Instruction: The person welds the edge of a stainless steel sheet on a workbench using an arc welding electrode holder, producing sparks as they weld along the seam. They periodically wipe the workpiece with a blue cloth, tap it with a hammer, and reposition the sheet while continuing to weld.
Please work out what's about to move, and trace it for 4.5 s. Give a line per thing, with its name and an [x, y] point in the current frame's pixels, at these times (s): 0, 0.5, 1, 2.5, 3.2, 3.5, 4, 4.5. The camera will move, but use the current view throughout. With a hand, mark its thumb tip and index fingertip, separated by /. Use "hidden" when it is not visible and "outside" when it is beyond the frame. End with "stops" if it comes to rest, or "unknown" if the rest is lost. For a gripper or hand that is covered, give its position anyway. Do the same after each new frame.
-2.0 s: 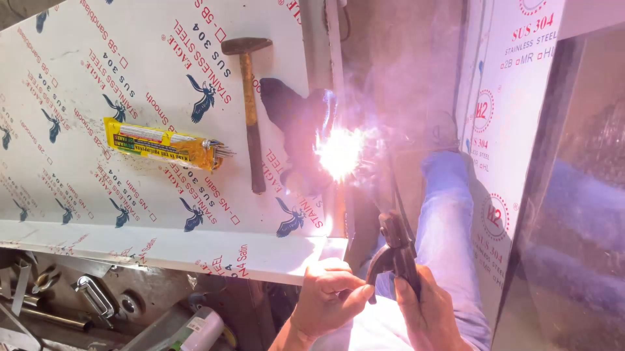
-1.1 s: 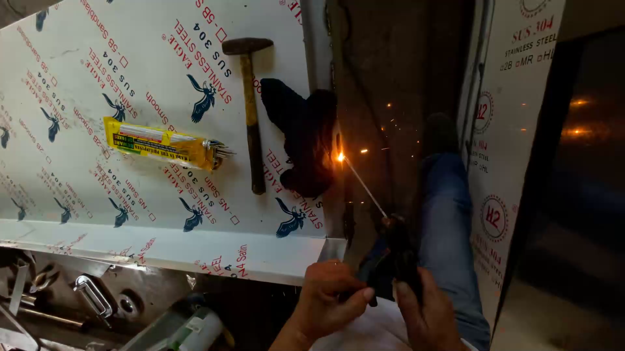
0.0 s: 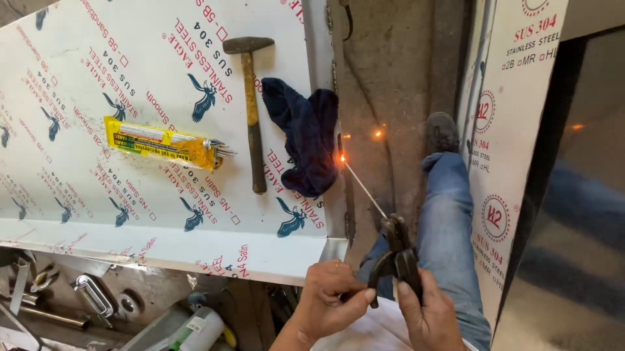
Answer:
black welding electrode holder with rod: [404, 257] [410, 263] [443, 261] [439, 249] [463, 247] [464, 245] [466, 238] [457, 229]
dark blue cloth: [307, 136] [307, 136] [318, 124] outside [300, 141] [308, 140] [309, 157] [312, 154]
left hand: [371, 294]/[364, 296] [371, 296]/[365, 296] [329, 136]/[327, 104] outside [329, 168]/[331, 138] [329, 171]/[334, 148] [336, 188]/[337, 171] [338, 181]/[344, 159]
right hand: [404, 284]/[406, 271] [408, 283]/[409, 280] [436, 280]/[426, 275] [419, 256]/[415, 261] [441, 256]/[435, 266] [443, 252]/[435, 263] [446, 247]/[437, 259] [438, 240]/[434, 244]

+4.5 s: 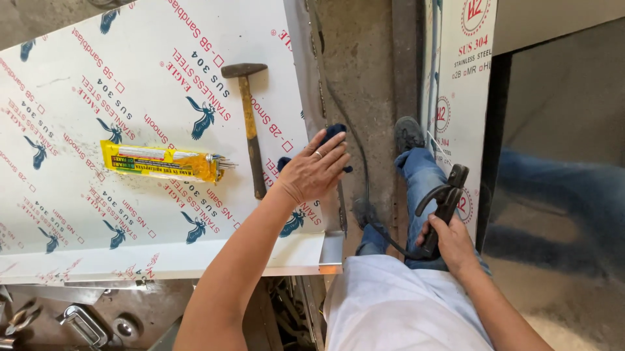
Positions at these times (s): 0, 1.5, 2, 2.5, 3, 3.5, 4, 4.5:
dark blue cloth: [320, 149] [322, 162] [320, 160] [316, 164] [319, 124] [321, 103] [322, 121] [323, 162]
left hand: [343, 173]/[346, 152] [331, 195]/[337, 180] [330, 186]/[333, 162] [306, 178]/[299, 164] [322, 137]/[324, 123] [313, 123]/[320, 114] [338, 128]/[332, 129] [339, 168]/[328, 163]

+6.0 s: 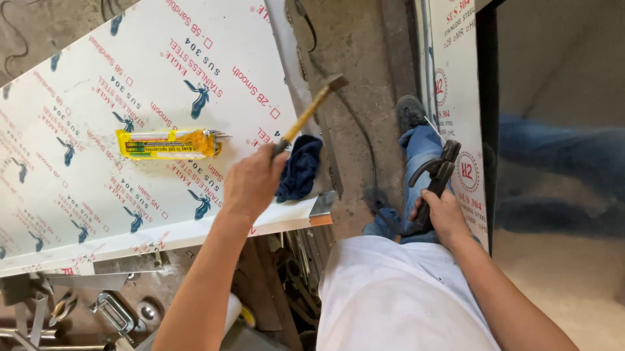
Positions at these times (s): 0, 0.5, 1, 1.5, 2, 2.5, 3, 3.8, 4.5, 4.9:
black welding electrode holder with rod: [438, 180] [439, 181] [440, 184] [441, 181] [437, 176] [446, 177] [446, 177] [447, 169] [442, 165] [443, 172]
dark blue cloth: [300, 169] [300, 169] [300, 169] [300, 169] [300, 169] [300, 169] [300, 169] [322, 153] [270, 20] [321, 162]
hammer with yellow handle: [301, 123] [292, 142] [287, 155] [287, 157] [301, 159] [294, 159] [238, 145] stops
left hand: [284, 155]/[274, 154] [283, 161]/[269, 167] [284, 170]/[273, 173] [285, 174]/[274, 176] [296, 181]/[281, 177] [292, 179]/[277, 172] [284, 181]/[274, 158] [341, 174]/[340, 159] [284, 8]/[270, 12] [339, 184]/[340, 168]
right hand: [423, 192]/[423, 194] [422, 192]/[421, 196] [425, 191]/[422, 196] [429, 190]/[424, 200] [424, 191]/[422, 196] [431, 191]/[428, 195] [431, 188]/[428, 198] [433, 178]/[430, 187] [429, 177]/[428, 186] [428, 185]/[428, 191]

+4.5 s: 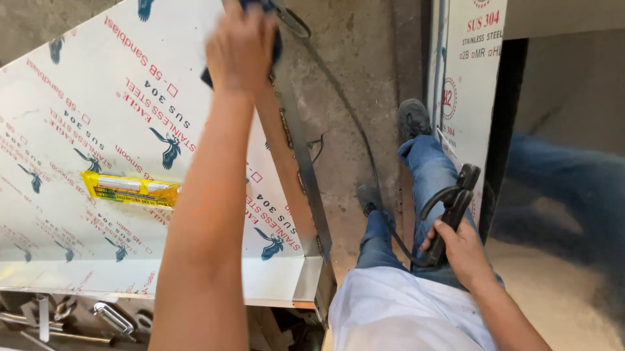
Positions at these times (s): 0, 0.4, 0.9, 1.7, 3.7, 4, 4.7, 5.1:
black welding electrode holder with rod: [454, 209] [454, 219] [451, 215] [433, 237] [424, 253] [427, 250] [424, 274] [416, 281]
dark blue cloth: [254, 44] [316, 220] [266, 37] [323, 215] [283, 172] [283, 172] [299, 173] [295, 182]
left hand: [274, 19]/[255, 24] [336, 236]/[338, 218] [285, 24]/[268, 18] [339, 232]/[343, 219] unknown
right hand: [437, 222]/[435, 229] [435, 231]/[434, 236] [435, 228]/[433, 232] [416, 249]/[417, 251] [408, 262]/[408, 264] [410, 262]/[410, 264] [413, 292]/[412, 286] [409, 315]/[407, 305]

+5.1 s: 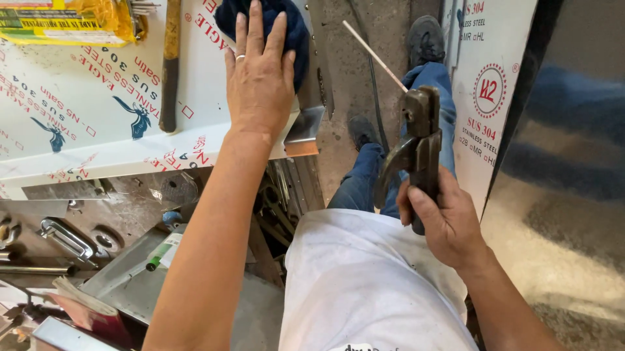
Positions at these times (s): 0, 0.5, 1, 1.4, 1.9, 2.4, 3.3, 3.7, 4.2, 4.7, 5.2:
black welding electrode holder with rod: [422, 151] [404, 146] [389, 149] [385, 148] [386, 150] [387, 148] [386, 147] [386, 148] stops
left hand: [292, 55]/[280, 15] [355, 185]/[350, 171] [356, 182]/[354, 181] [356, 177]/[353, 179] [357, 177]/[354, 180] [357, 175]/[356, 176] [355, 174]/[356, 176] [356, 177]/[356, 178] [353, 181]/[352, 183] stops
right hand: [413, 191]/[409, 184] [404, 179]/[403, 157] [389, 179]/[399, 153] stops

